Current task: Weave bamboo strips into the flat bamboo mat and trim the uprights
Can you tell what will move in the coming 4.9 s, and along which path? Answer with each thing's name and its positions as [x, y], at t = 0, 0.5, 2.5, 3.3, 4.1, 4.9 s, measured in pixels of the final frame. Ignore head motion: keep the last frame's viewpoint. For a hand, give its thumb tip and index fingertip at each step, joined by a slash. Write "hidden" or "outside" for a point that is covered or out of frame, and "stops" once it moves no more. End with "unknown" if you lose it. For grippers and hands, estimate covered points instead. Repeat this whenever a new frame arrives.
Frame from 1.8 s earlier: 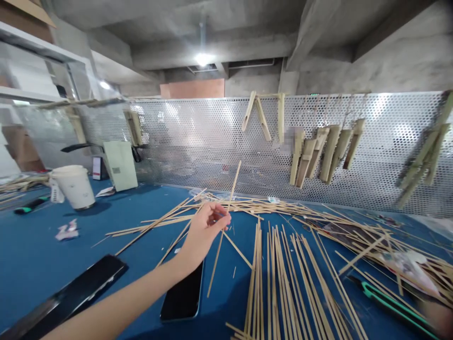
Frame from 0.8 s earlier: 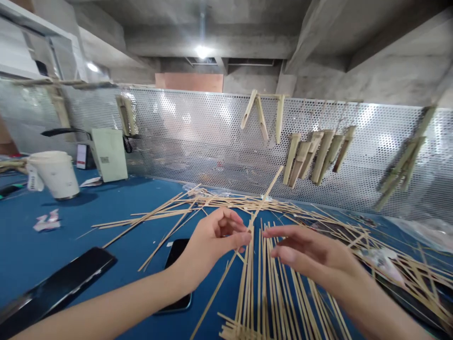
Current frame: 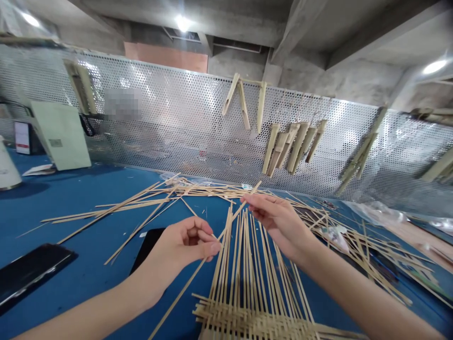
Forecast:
thin bamboo strip: [211, 251] [222, 257] [246, 260] [241, 255] [236, 224] [235, 230]
green and black utility knife: [322, 262] [322, 262] [322, 262] [331, 255] [254, 204] [246, 189]
left hand: [224, 244]/[211, 239] [249, 214]/[249, 225] [261, 251]/[257, 260] [253, 246]/[252, 249] [240, 233]/[242, 243] [243, 235]/[241, 244]

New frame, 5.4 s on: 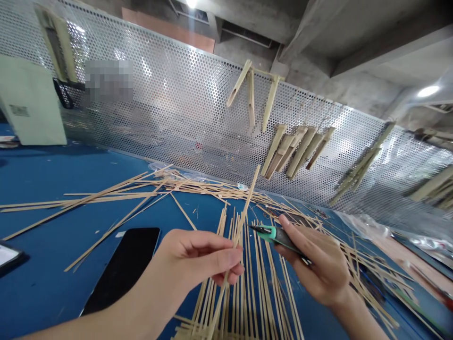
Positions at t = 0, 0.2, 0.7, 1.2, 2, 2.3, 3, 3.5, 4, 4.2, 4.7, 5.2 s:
green and black utility knife: [282, 241] [276, 239] [271, 245] [273, 242] [271, 247] [274, 242] [272, 241] [273, 238] [273, 235] [272, 235] [274, 239] [276, 243]
left hand: [248, 253]/[245, 266] [249, 254]/[247, 265] [250, 258]/[249, 272] [247, 262]/[246, 278] [247, 259]/[245, 279] [246, 259]/[245, 278] [246, 257]/[245, 276] [244, 254]/[243, 273] [243, 257]/[242, 275] [243, 258]/[242, 274] [246, 256]/[241, 256] [245, 266]/[241, 270]
right hand: [283, 244]/[282, 219] [281, 247]/[276, 215] [274, 252]/[269, 218] [273, 250]/[266, 217] [272, 252]/[262, 221] [274, 249]/[263, 220] [274, 251]/[263, 221] [273, 249]/[261, 221] [273, 249]/[261, 221] [273, 249]/[262, 220] [274, 247]/[262, 218] [276, 251]/[266, 221]

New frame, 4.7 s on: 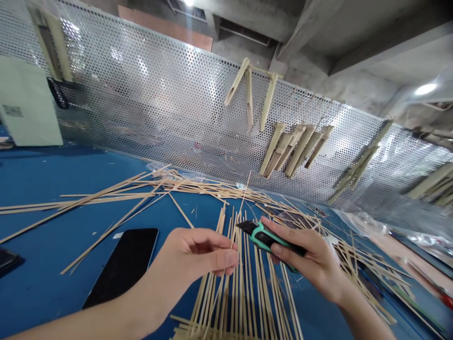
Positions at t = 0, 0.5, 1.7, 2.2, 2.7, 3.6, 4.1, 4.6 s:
thin bamboo strip: [229, 252] [230, 259] [231, 260] [234, 261] [238, 265] [236, 265] [235, 264] [232, 260]
green and black utility knife: [269, 241] [271, 243] [289, 227] [292, 225] [294, 225] [281, 241] [284, 233] [274, 245]
left hand: [243, 256]/[238, 256] [242, 267]/[238, 271] [241, 277]/[233, 263] [241, 280]/[234, 268] [250, 289]/[235, 273] [254, 288]/[235, 275] [244, 285]/[231, 272] [242, 278]/[230, 266]
right hand: [271, 247]/[259, 217] [274, 251]/[263, 221] [286, 230]/[284, 200] [289, 228]/[289, 197] [290, 228]/[291, 197] [280, 249]/[273, 217] [281, 242]/[276, 212] [277, 249]/[268, 220]

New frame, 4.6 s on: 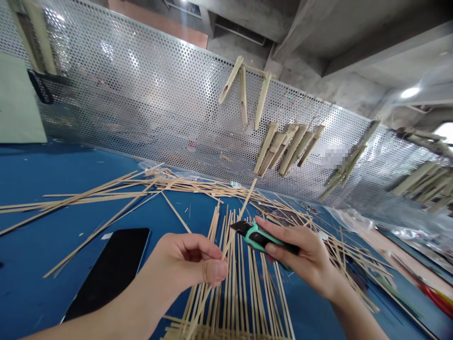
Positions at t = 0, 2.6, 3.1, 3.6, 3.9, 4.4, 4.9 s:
green and black utility knife: [263, 241] [257, 236] [256, 238] [253, 240] [264, 225] [261, 227] [268, 223]
left hand: [231, 275]/[220, 263] [227, 262]/[220, 256] unknown
right hand: [267, 245]/[258, 217] [260, 245]/[247, 217] [258, 247]/[247, 217] [257, 248]/[245, 219] [263, 227]/[257, 199] [261, 235]/[250, 207] [267, 227]/[263, 199]

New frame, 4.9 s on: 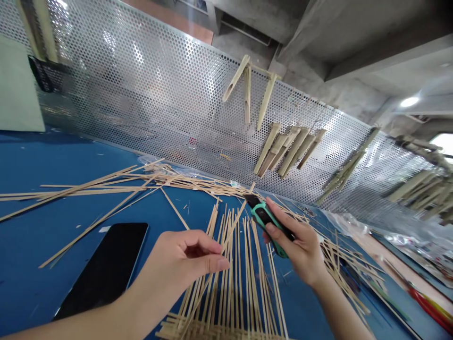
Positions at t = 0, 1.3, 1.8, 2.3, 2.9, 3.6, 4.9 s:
thin bamboo strip: [219, 258] [215, 218] [206, 220] [199, 222] [187, 203] [196, 180] [210, 202]
green and black utility knife: [268, 223] [244, 264] [242, 261] [242, 257] [249, 253] [254, 263] [250, 269]
left hand: [231, 257]/[223, 256] [228, 234]/[223, 227] [211, 206]/[211, 204] [188, 176]/[188, 174] [161, 151]/[159, 150] [216, 225]/[217, 223] [221, 218]/[215, 216]
right hand: [267, 227]/[265, 199] [216, 281]/[228, 262] [216, 278]/[229, 263] [218, 273]/[229, 261] [224, 263]/[237, 254] [225, 277]/[239, 257] [219, 284]/[232, 262]

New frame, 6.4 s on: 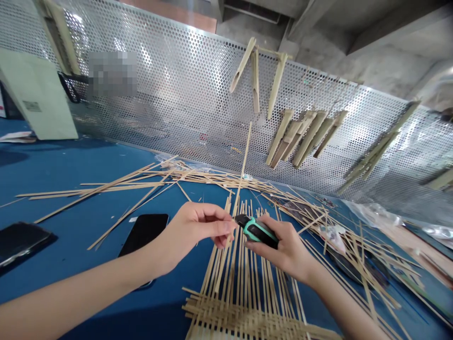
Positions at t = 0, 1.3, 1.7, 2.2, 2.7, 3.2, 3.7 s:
thin bamboo strip: [237, 203] [249, 222] [236, 216] [224, 210] [212, 195] [223, 196] [258, 250]
green and black utility knife: [260, 232] [275, 244] [277, 244] [276, 246] [272, 259] [325, 201] [275, 246]
left hand: [238, 228]/[236, 233] [246, 249]/[240, 261] [241, 232]/[236, 242] [231, 216]/[228, 225] [218, 199]/[217, 204] [231, 216]/[228, 216] [262, 299]/[251, 290]
right hand: [246, 244]/[256, 241] [243, 243]/[257, 231] [244, 245]/[258, 233] [241, 248]/[256, 244] [232, 276]/[246, 271] [300, 195]/[309, 192] [244, 242]/[259, 240]

